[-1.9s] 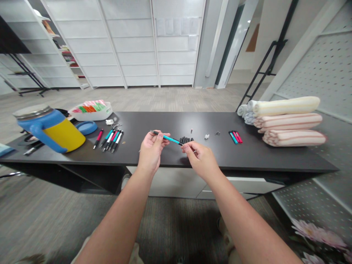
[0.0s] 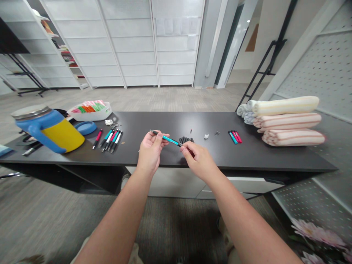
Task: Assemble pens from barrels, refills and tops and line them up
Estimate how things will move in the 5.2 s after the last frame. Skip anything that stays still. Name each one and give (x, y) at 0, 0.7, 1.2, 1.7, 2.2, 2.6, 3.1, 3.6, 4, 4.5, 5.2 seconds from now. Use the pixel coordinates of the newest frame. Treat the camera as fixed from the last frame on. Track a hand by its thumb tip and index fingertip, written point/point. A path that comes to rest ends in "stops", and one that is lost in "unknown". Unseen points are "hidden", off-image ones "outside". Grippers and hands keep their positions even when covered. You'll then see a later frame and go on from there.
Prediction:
teal pen with black grip: (171, 140) (167, 144) (167, 145) (104, 124) (113, 134) (127, 134) stops
teal pen barrel: (233, 137) (233, 137) (233, 137) (233, 137) (233, 137) (233, 137) (233, 136) (232, 133) (208, 128) (174, 148) (175, 148)
left hand: (163, 133)/(159, 133) (165, 135)/(164, 134) (167, 136)/(166, 134) (127, 125)/(124, 121) (124, 143)/(131, 142) (123, 144)/(126, 142) (133, 143)/(132, 146) (144, 145)/(141, 148) (144, 145)/(142, 149) (144, 145)/(142, 149) (143, 142)/(143, 145)
right hand: (182, 149)/(181, 154) (177, 158)/(178, 164) (176, 159)/(177, 164) (176, 161)/(174, 159) (176, 160)/(176, 164) (225, 135)/(225, 136) (232, 140)/(238, 139) (235, 139)/(239, 141) (211, 136)/(213, 136) (181, 154)/(182, 154) (182, 154)/(183, 154)

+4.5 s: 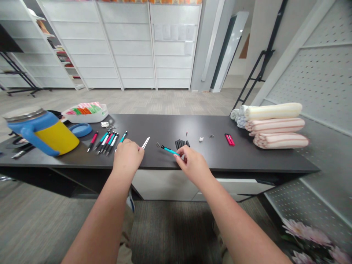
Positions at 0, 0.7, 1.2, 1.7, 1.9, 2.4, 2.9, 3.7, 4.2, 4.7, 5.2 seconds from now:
teal pen barrel: (169, 150) (170, 151) (176, 150) (175, 147) (175, 149) (171, 141) (168, 139) (169, 139) (172, 145) (175, 149) (175, 150)
white pen refill: (146, 142) (144, 138) (183, 153) (182, 148) (186, 150) (220, 134) (212, 134) (215, 132) (193, 142) (190, 144) (194, 142)
small white pen clicker piece: (201, 139) (201, 139) (201, 139) (201, 139) (201, 139) (201, 139) (201, 139) (205, 135) (183, 147) hidden hidden
left hand: (140, 148)/(138, 152) (139, 144)/(139, 147) (172, 153)/(172, 156) (170, 150)/(170, 152) (173, 152)/(172, 155) (170, 146)/(169, 147) (166, 144)/(166, 144) (167, 144)/(166, 143) (172, 148)/(172, 144) (173, 152)/(176, 149) (175, 153)/(177, 150)
right hand: (177, 156)/(177, 156) (177, 156)/(178, 156) (180, 152)/(181, 152) (179, 152)/(176, 149) (180, 151)/(175, 152) (214, 133)/(206, 137) (206, 140)/(206, 135) (205, 137)/(207, 135) (183, 147)/(188, 146) (185, 151)/(185, 150) (182, 149)/(185, 146)

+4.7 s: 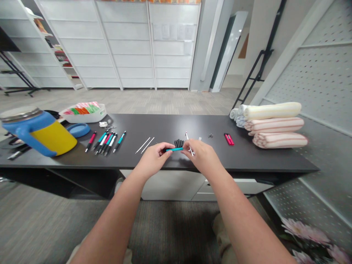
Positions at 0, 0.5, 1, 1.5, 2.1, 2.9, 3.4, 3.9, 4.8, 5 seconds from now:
teal pen barrel: (174, 150) (174, 150) (175, 147) (172, 147) (175, 147) (175, 147) (176, 149) (174, 149) (140, 139) (151, 145)
white pen refill: (189, 144) (193, 143) (195, 130) (184, 136) (190, 141) (187, 142) hidden hidden (145, 131) (159, 143)
left hand: (172, 152)/(175, 149) (174, 153)/(176, 150) (173, 149)/(175, 148) (172, 148)/(173, 146) (173, 151)/(174, 149) (174, 150)/(174, 149) (174, 152)/(175, 150) (174, 153)/(176, 150) (150, 142)/(146, 143) (157, 149)/(153, 144)
right hand: (184, 151)/(185, 150) (181, 149)/(184, 146) (188, 151)/(189, 124) (178, 156)/(172, 135) (184, 143)/(183, 145) (184, 142)/(184, 145) (186, 142)/(185, 147) (181, 144)/(180, 147) (177, 150)/(175, 150) (178, 150)/(176, 150)

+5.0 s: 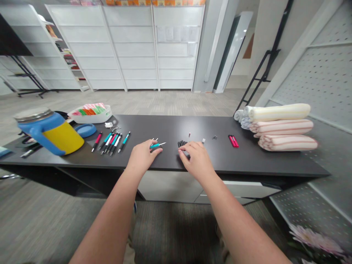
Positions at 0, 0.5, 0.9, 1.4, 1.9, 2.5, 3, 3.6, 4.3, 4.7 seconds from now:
teal pen barrel: (155, 146) (156, 148) (158, 150) (171, 159) (169, 148) (172, 149) (162, 142) (158, 142) (162, 144) (167, 148)
white pen refill: (162, 144) (163, 147) (166, 153) (180, 167) (176, 145) (171, 141) (166, 138) (162, 137) (167, 140) (172, 146)
small metal spring: (162, 144) (164, 144) (166, 143) (181, 148) (185, 143) (179, 148) hidden hidden hidden hidden
left hand: (160, 149)/(157, 144) (161, 147)/(159, 146) (167, 146)/(164, 143) (181, 156)/(179, 149) (171, 149)/(169, 152) (173, 152)/(170, 154) (164, 145)/(165, 147) (160, 144)/(160, 147) (165, 146)/(162, 150) (170, 149)/(167, 151)
right hand: (181, 151)/(179, 151) (181, 151)/(179, 153) (182, 148)/(179, 151) (181, 149)/(182, 152) (186, 143)/(186, 142) (180, 149)/(180, 148) (189, 143)/(188, 144) (182, 153)/(179, 150) (184, 156)/(182, 156) (185, 153)/(183, 154)

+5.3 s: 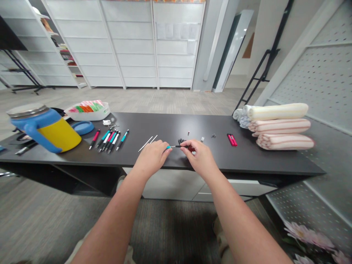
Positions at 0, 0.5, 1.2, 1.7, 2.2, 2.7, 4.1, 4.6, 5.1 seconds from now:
left hand: (171, 150)/(167, 151) (172, 154)/(172, 155) (174, 154)/(173, 154) stops
right hand: (183, 149)/(181, 148) (177, 153)/(176, 153) (179, 153)/(177, 152) (179, 154)/(179, 152) (180, 154)/(180, 153) (180, 155)/(181, 155) (195, 144)/(193, 142) (189, 145)/(184, 144) (190, 145)/(184, 144)

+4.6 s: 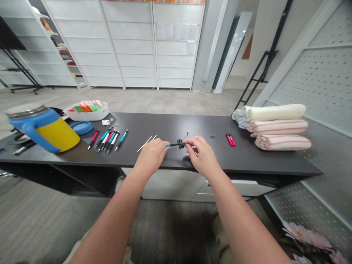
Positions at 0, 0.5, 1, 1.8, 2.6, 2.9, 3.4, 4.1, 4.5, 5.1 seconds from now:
teal pen barrel: (168, 146) (168, 147) (169, 150) (185, 163) (184, 163) (183, 164) (176, 158) (168, 155) (168, 152) (170, 152)
black pen front section: (173, 145) (174, 146) (175, 149) (190, 163) (190, 165) (190, 163) (185, 157) (176, 153) (176, 149) (177, 149)
black rubber grip sleeve: (184, 143) (184, 144) (179, 149) hidden hidden hidden hidden hidden hidden hidden
left hand: (168, 148)/(169, 146) (168, 149)/(171, 148) (170, 153)/(172, 151) (183, 166)/(184, 165) (187, 167)/(188, 163) (188, 166)/(188, 164) (182, 161)/(182, 159) (174, 157)/(174, 156) (173, 153)/(173, 152) (174, 154)/(173, 154)
right hand: (188, 146)/(183, 144) (189, 145)/(182, 145) (183, 149)/(177, 149) (200, 139)/(180, 142) (197, 138)/(178, 144) (204, 135)/(183, 140) (202, 134)/(187, 140) (181, 154)/(180, 154) (214, 140)/(215, 137) (214, 138)/(214, 138)

